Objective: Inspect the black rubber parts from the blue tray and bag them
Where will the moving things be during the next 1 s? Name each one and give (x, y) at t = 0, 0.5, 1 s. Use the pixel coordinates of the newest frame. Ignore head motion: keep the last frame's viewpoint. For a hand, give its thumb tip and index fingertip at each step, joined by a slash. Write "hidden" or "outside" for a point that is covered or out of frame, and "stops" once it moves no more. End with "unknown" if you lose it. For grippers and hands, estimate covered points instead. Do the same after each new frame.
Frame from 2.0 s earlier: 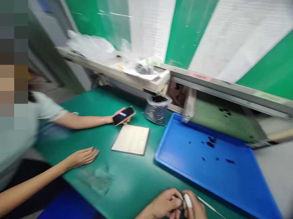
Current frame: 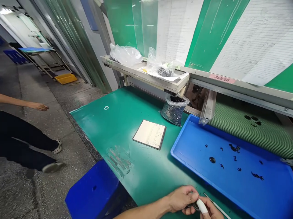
handful of black rubber parts: (195, 206) (184, 192) (185, 189)
left hand: (198, 194)/(199, 198) (190, 188)/(191, 187) (193, 184)/(192, 184)

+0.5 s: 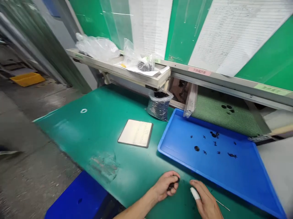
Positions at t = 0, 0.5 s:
right hand: (196, 193)/(189, 183) (201, 149)/(195, 145)

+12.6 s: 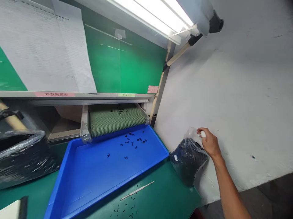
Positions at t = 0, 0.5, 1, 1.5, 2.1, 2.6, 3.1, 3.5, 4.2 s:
thin metal trimming tool: (138, 190) (138, 190) (138, 190) (141, 190) hidden hidden (143, 208) (143, 206) hidden
round black rubber part: hidden (138, 140) (136, 146) (117, 212) outside outside outside outside outside
right hand: (205, 137)/(199, 131) (145, 143)/(140, 142) (138, 147)/(134, 147) (136, 203)/(127, 199) (140, 201)/(129, 198) outside (132, 217)/(118, 218) (132, 217)/outside outside/(118, 217)

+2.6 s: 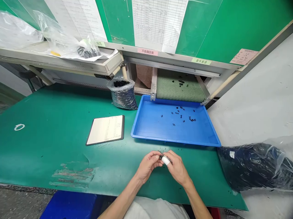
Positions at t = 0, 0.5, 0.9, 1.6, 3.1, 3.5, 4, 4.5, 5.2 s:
thin metal trimming tool: hidden (183, 163) (184, 162) hidden (185, 153) (187, 158) (186, 162) (184, 168) (189, 163)
round black rubber part: (161, 156) (162, 155) (164, 157) (162, 157) (163, 149) hidden hidden hidden hidden
round black rubber part: hidden hidden hidden hidden (171, 132) (165, 154) (161, 157) (163, 157) (158, 154)
left hand: (160, 156)/(161, 155) (162, 157)/(163, 153) (163, 158)/(164, 155) (162, 156)/(161, 153) (162, 144)/(165, 147) (165, 150)/(166, 152) (159, 151)/(162, 155) (161, 153)/(163, 156) (159, 150)/(160, 151)
right hand: (164, 158)/(160, 159) (175, 162)/(166, 155) (175, 162)/(166, 157) (169, 162)/(163, 155) (175, 133)/(171, 132) (181, 158)/(174, 153) (178, 161)/(172, 154) (174, 164)/(166, 160) (180, 159)/(172, 153)

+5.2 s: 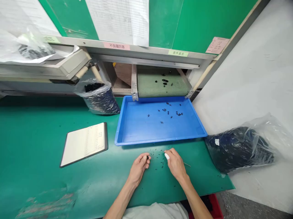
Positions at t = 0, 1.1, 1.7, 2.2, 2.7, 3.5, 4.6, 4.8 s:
thin metal trimming tool: (179, 160) hidden hidden (177, 170) (177, 166) hidden hidden hidden
round black rubber part: hidden (158, 143) (156, 157) (156, 159) (156, 160) hidden hidden hidden
round black rubber part: hidden hidden hidden hidden hidden hidden (155, 99) (155, 137)
left hand: (148, 154)/(150, 154) (153, 145)/(157, 148) (155, 157)/(157, 159) (154, 158)/(156, 155) (155, 158)/(158, 157) (154, 156)/(154, 157) (146, 141)/(148, 141) (150, 139)/(153, 140)
right hand: (171, 158)/(163, 153) (162, 142)/(158, 142) (165, 160)/(157, 153) (169, 166)/(160, 163) (169, 165)/(160, 163) (167, 160)/(161, 158) (160, 102)/(156, 103) (162, 136)/(156, 137)

